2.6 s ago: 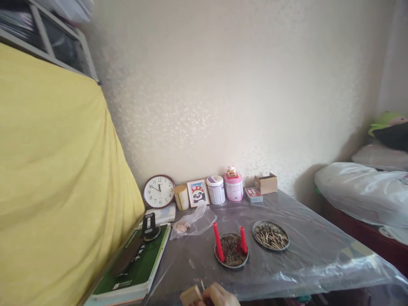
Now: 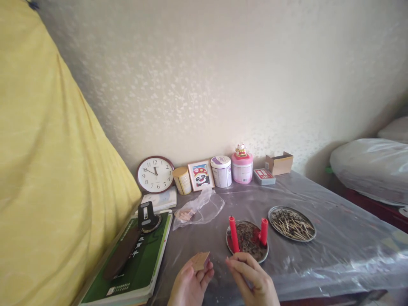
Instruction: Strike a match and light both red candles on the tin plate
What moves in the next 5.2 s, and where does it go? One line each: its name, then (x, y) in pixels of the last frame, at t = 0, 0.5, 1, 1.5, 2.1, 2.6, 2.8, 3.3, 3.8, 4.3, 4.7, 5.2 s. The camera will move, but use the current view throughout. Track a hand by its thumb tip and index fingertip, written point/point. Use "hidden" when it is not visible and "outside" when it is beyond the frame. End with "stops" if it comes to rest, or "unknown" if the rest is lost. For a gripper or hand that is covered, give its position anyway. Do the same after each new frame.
small brown matchbox: (200, 261) (209, 265) (212, 268) (214, 269) (192, 254) (186, 249) stops
wooden matchstick: hidden (222, 266) (224, 265) (225, 267) (234, 255) (234, 252) (234, 253) (234, 251) (232, 251) stops
left hand: (190, 266)/(200, 256) (200, 267)/(209, 259) (206, 274)/(214, 262) (210, 279)/(217, 266) (189, 268)/(196, 255) (182, 253)/(186, 246) (184, 253)/(187, 245) (184, 252)/(187, 244) (185, 252)/(187, 246) (185, 252)/(187, 247) (186, 253)/(188, 250) (186, 253)/(187, 251)
right hand: (232, 268)/(225, 267) (227, 269)/(225, 269) (228, 267)/(226, 270) (231, 270)/(228, 271) (238, 253)/(235, 255) (240, 250)/(235, 255) (239, 249)/(236, 257) (240, 247)/(238, 259) (237, 250)/(235, 255) (236, 254)/(232, 256) (236, 255)/(231, 255) (236, 254)/(230, 251)

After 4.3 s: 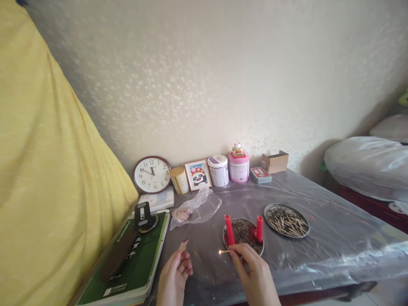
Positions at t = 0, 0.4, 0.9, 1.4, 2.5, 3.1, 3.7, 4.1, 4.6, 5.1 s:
wooden matchstick: (225, 252) (225, 252) (225, 250) (224, 244) (235, 216) (233, 216) (233, 216) (242, 215) (267, 218) (266, 219)
right hand: (231, 251)/(228, 253) (232, 252)/(227, 252) (232, 252)/(226, 249) (230, 246)/(226, 246) (242, 221)/(242, 221) (240, 220)/(239, 220) (240, 219)/(239, 220) (250, 218)/(250, 220) (275, 222)/(273, 223) (274, 223)/(272, 224)

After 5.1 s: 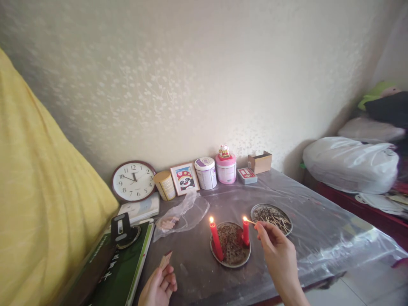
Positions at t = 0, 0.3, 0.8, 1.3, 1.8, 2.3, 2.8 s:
wooden matchstick: (251, 222) (252, 221) (252, 222) (257, 219) (324, 214) (279, 221) (269, 213)
right hand: (258, 226)/(257, 227) (260, 224)/(258, 226) (259, 225)/(258, 226) (266, 221)/(265, 223) (316, 218)/(302, 222) (284, 220)/(282, 221) (273, 205)/(273, 208)

